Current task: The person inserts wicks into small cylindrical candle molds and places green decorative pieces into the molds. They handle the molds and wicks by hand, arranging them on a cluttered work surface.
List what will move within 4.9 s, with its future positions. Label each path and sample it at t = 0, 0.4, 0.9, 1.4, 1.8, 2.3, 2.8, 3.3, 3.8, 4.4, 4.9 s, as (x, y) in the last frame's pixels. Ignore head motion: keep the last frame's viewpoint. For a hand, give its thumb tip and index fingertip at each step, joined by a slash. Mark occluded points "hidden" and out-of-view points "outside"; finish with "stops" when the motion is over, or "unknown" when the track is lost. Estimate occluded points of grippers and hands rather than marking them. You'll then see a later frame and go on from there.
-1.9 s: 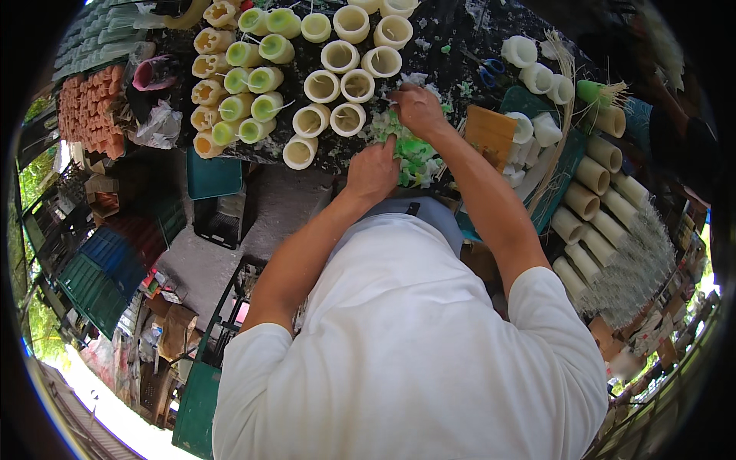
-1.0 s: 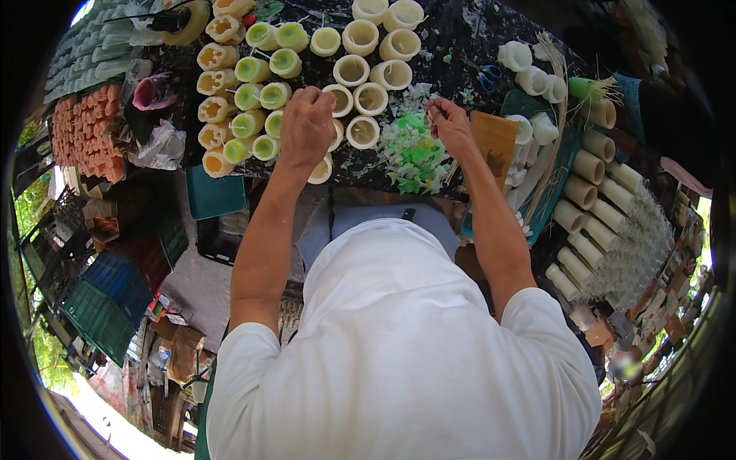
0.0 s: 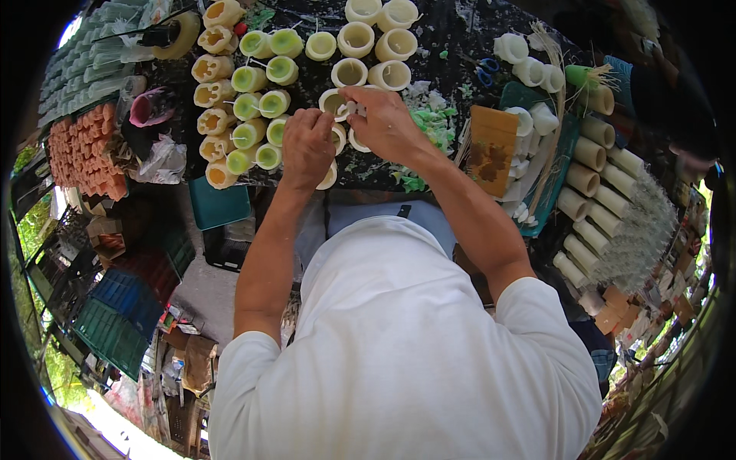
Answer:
left hand: (327, 125)/(331, 117) (324, 115)/(328, 107) (380, 163)/(378, 156) (417, 152)/(417, 140) (404, 175)/(401, 162) (326, 121)/(325, 107) (334, 95)/(332, 93) (337, 106)/(338, 102) (404, 186)/(412, 164) (407, 164)/(407, 131) (437, 157)/(433, 140)
right hand: (353, 110)/(349, 93) (395, 100)/(389, 87) (396, 137)/(401, 126) (418, 156)/(415, 152) (435, 165)/(429, 168) (428, 160)/(427, 154) (361, 118)/(348, 105) (428, 127)/(427, 118) (432, 157)/(445, 139) (430, 138)/(437, 125) (440, 155)/(438, 150)

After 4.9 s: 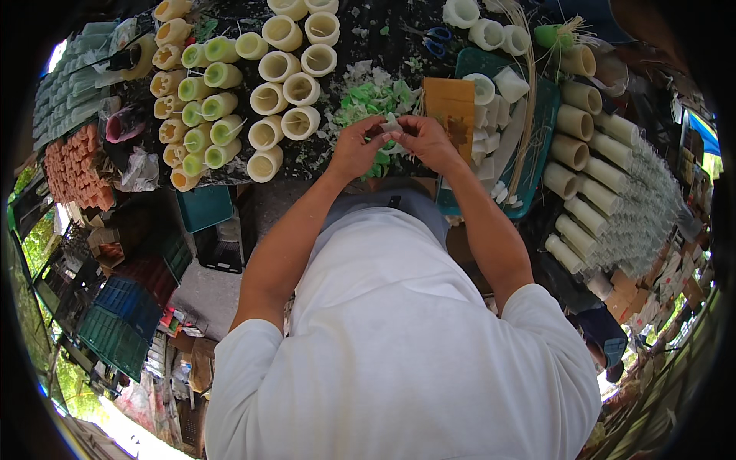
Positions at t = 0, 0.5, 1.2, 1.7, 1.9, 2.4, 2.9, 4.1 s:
handful of white wax chips: hidden hidden hidden (407, 136) (406, 126) (403, 102) (384, 141) (318, 50)
left hand: (388, 138)/(385, 121) (371, 134)/(365, 122) (365, 146)/(366, 142) (375, 140)/(370, 130) (377, 130)/(372, 119) (379, 116)/(373, 108) (377, 147)/(374, 143) (274, 63)/(274, 58)
right hand: (391, 136)/(391, 131) (398, 140)/(395, 138) (389, 108)/(390, 99) (399, 110)/(397, 115) (384, 81)/(395, 71) (391, 104)/(385, 100) (383, 140)/(379, 140) (307, 57)/(302, 45)

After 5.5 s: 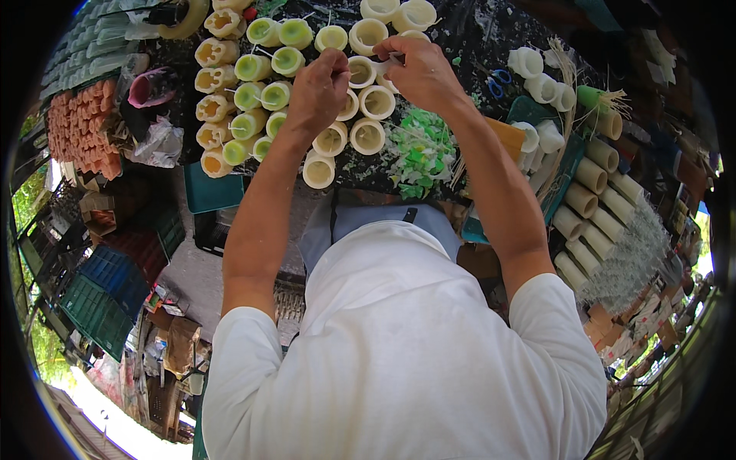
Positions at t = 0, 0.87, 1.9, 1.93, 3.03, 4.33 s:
cream cylindrical candle mold: (360, 72) (360, 72) (422, 119) (421, 121) (341, 122) (346, 128)
handful of white wax chips: (393, 59) hidden hidden hidden (455, 161) hidden
left hand: (348, 73)/(343, 63) (353, 69)/(350, 60) (455, 141)/(428, 76) (453, 143)/(426, 78) (308, 89)/(369, 94) (309, 109)/(337, 106)
right hand: (390, 66)/(380, 51) (378, 66)/(372, 54) (448, 98)/(421, 76) (448, 96)/(420, 77) (460, 163)/(449, 138) (434, 181)/(464, 137)

